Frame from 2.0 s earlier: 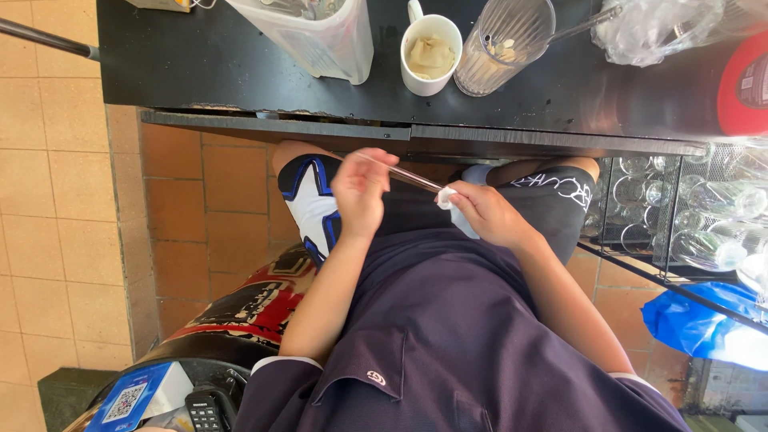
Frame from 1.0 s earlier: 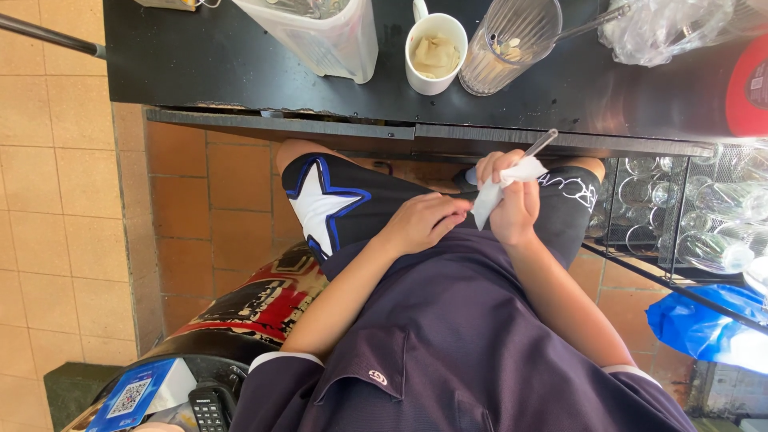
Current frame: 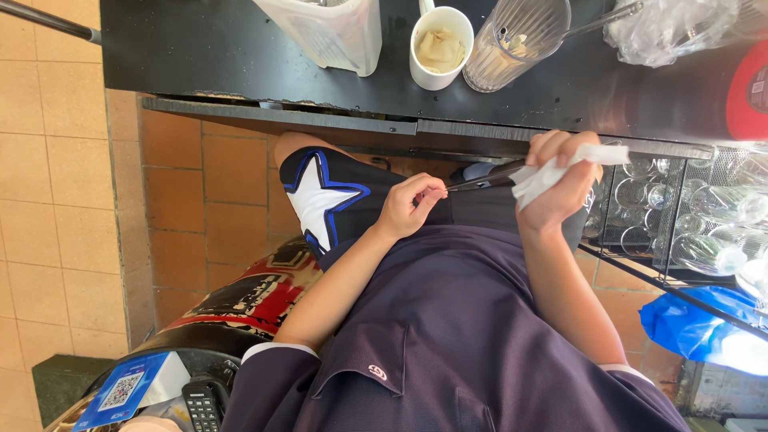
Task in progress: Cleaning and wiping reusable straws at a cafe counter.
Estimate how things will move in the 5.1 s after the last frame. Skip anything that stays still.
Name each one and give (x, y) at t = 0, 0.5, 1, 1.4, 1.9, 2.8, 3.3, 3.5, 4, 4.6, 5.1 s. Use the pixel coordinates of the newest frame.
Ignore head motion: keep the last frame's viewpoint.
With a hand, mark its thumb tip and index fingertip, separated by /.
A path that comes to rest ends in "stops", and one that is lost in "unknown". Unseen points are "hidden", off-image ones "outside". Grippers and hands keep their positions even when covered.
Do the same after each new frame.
clear glass straw: (510, 174) (480, 153) (521, 173) (507, 172) (514, 147) (520, 146) (527, 141) (524, 129) (528, 158) (527, 144) (415, 177)
white tissue: (562, 168) (450, 198) (580, 175) (495, 189) (455, 187) (451, 186) (518, 152) (454, 182) (571, 151) (451, 197) (450, 205)
left hand: (443, 193)/(442, 193) (438, 196)/(439, 190) (437, 189)/(437, 188) (420, 183)/(426, 204) (432, 189)/(430, 188) (437, 188)/(431, 184) (442, 191)/(436, 185) (440, 189)/(437, 182) (439, 190)/(447, 200) (443, 191)/(446, 196) (400, 174)/(395, 144)
right hand: (592, 157)/(561, 164) (452, 182)/(446, 186) (607, 165)/(576, 165) (489, 180)/(480, 182) (461, 176)/(445, 175) (461, 171)/(448, 173) (528, 139)/(510, 143) (457, 166)/(444, 170) (595, 130)/(568, 139) (462, 174)/(450, 179) (453, 195)/(447, 198)

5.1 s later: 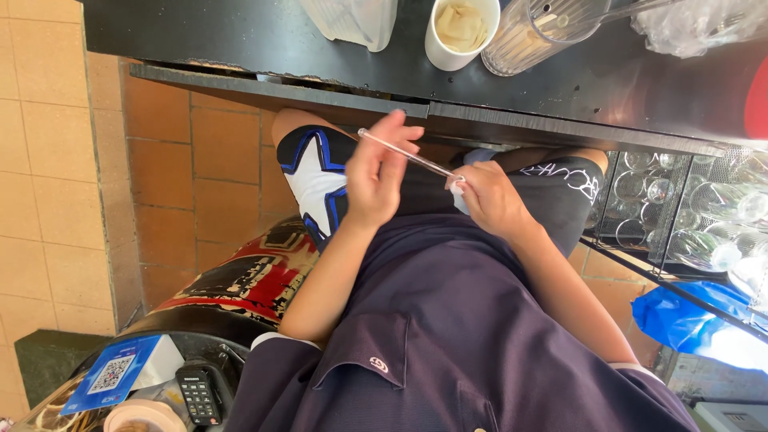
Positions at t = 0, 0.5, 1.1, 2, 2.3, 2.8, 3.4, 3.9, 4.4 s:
clear glass straw: (426, 163) (394, 152) (415, 180) (431, 186) (434, 174) (417, 180) (409, 154) (438, 178) (365, 127)
white tissue: (458, 193) (482, 196) (466, 215) (458, 211) (439, 186) (464, 216) (453, 184) (443, 197) (476, 196)
left hand: (412, 159)/(409, 127) (310, 127)/(309, 121) (362, 144)/(357, 137) (394, 161)/(401, 151) (431, 170)/(428, 161) (349, 150)/(363, 139) (335, 122)/(341, 114) (438, 178)/(439, 167) (270, 123)/(272, 103)
right hand: (462, 183)/(456, 186) (482, 182)/(469, 184) (462, 198)/(440, 200) (449, 201)/(452, 224) (437, 185)/(432, 179) (455, 201)/(451, 219) (453, 179)/(448, 179) (434, 189)/(425, 180) (471, 188)/(460, 187)

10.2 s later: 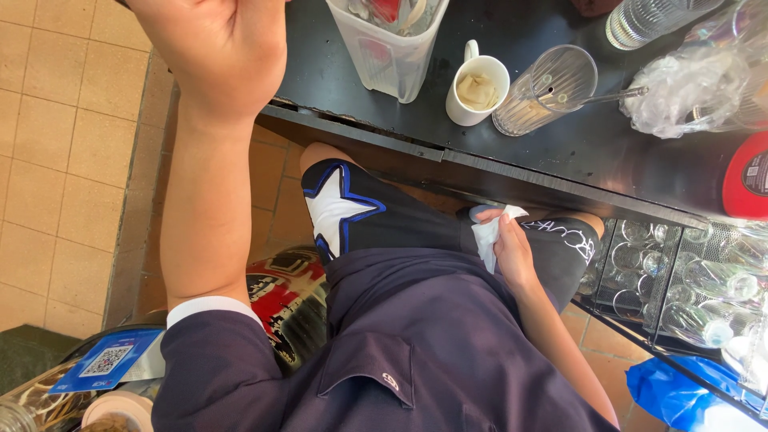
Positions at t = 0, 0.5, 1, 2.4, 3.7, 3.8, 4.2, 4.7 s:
clear glass straw: hidden hidden (375, 14) (260, 14) (455, 127) (463, 129) (444, 149) (400, 147)
white tissue: (491, 234) (489, 233) (507, 227) (499, 229) (493, 186) (506, 171) (461, 189) (468, 212)
right hand: (508, 214)/(481, 216) (505, 213)/(478, 215) (527, 206)/(499, 207) (515, 211)/(490, 212) (514, 180)/(504, 173) (524, 180)/(510, 171) (474, 178)/(482, 163) (475, 199)/(470, 208)

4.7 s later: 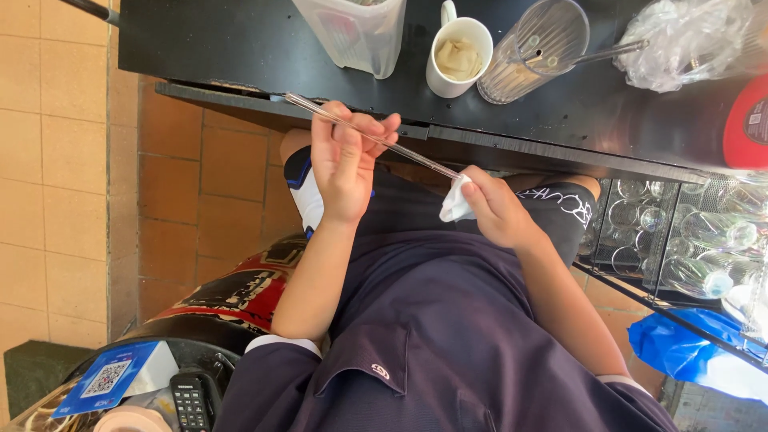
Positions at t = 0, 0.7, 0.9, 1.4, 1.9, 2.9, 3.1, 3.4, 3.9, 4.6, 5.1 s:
clear glass straw: (378, 139) (426, 178) (410, 169) (423, 173) (437, 174) (442, 175) (400, 169) (413, 180) (428, 175) (447, 186) (441, 183)
white tissue: (456, 199) (442, 212) (446, 210) (440, 203) (446, 204) (448, 198) (461, 213) (456, 222) (448, 204) (451, 213) (453, 214)
left hand: (350, 130)/(350, 112) (385, 150)/(389, 143) (350, 134)/(355, 124) (375, 146)/(376, 141) (404, 153)/(413, 145) (401, 157)/(403, 154) (328, 140)/(332, 128) (341, 155)/(349, 142) (379, 147)/(378, 145) (429, 167)/(427, 161) (420, 163)/(424, 156)
right hand: (463, 185)/(458, 195) (448, 196)/(432, 199) (451, 196)/(438, 196) (451, 188)/(436, 183) (450, 189)/(435, 200) (456, 188)/(446, 186) (469, 195)/(456, 200) (459, 209)/(449, 219) (458, 193)/(450, 191) (461, 196)/(448, 200) (457, 197)/(446, 208)

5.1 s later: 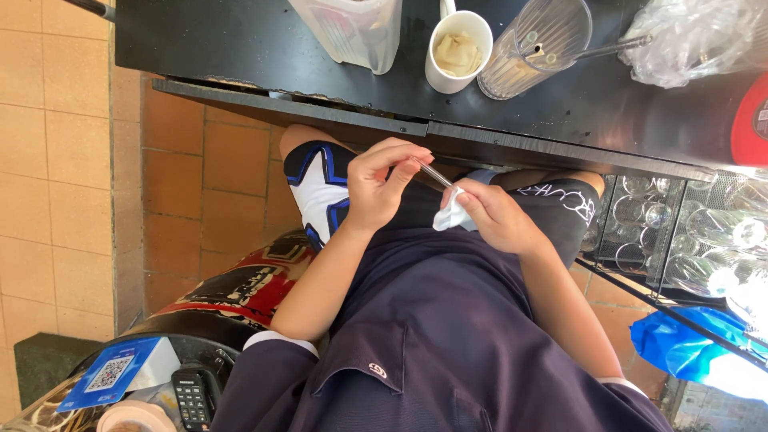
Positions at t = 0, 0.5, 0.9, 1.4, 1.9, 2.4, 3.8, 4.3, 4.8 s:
clear glass straw: (442, 181) (481, 204) (509, 182) (472, 162) (489, 168) (506, 164) (495, 165) (484, 163) (573, 145)
white tissue: (454, 212) (481, 181) (545, 172) (450, 185) (514, 160) (516, 165) (461, 178) (455, 178) (509, 170)
left hand: (420, 161)/(425, 153) (451, 180)/(465, 158) (465, 202)/(469, 199) (449, 192)/(451, 185) (456, 194)/(447, 186) (450, 189)/(458, 178) stops
right hand: (458, 195)/(446, 206) (495, 163)/(476, 169) (555, 154)/(543, 156) (466, 176)/(450, 172) (527, 149)/(505, 149) (519, 155)/(506, 158) (470, 171)/(458, 165) (471, 174)/(456, 167) (513, 165)/(505, 155)

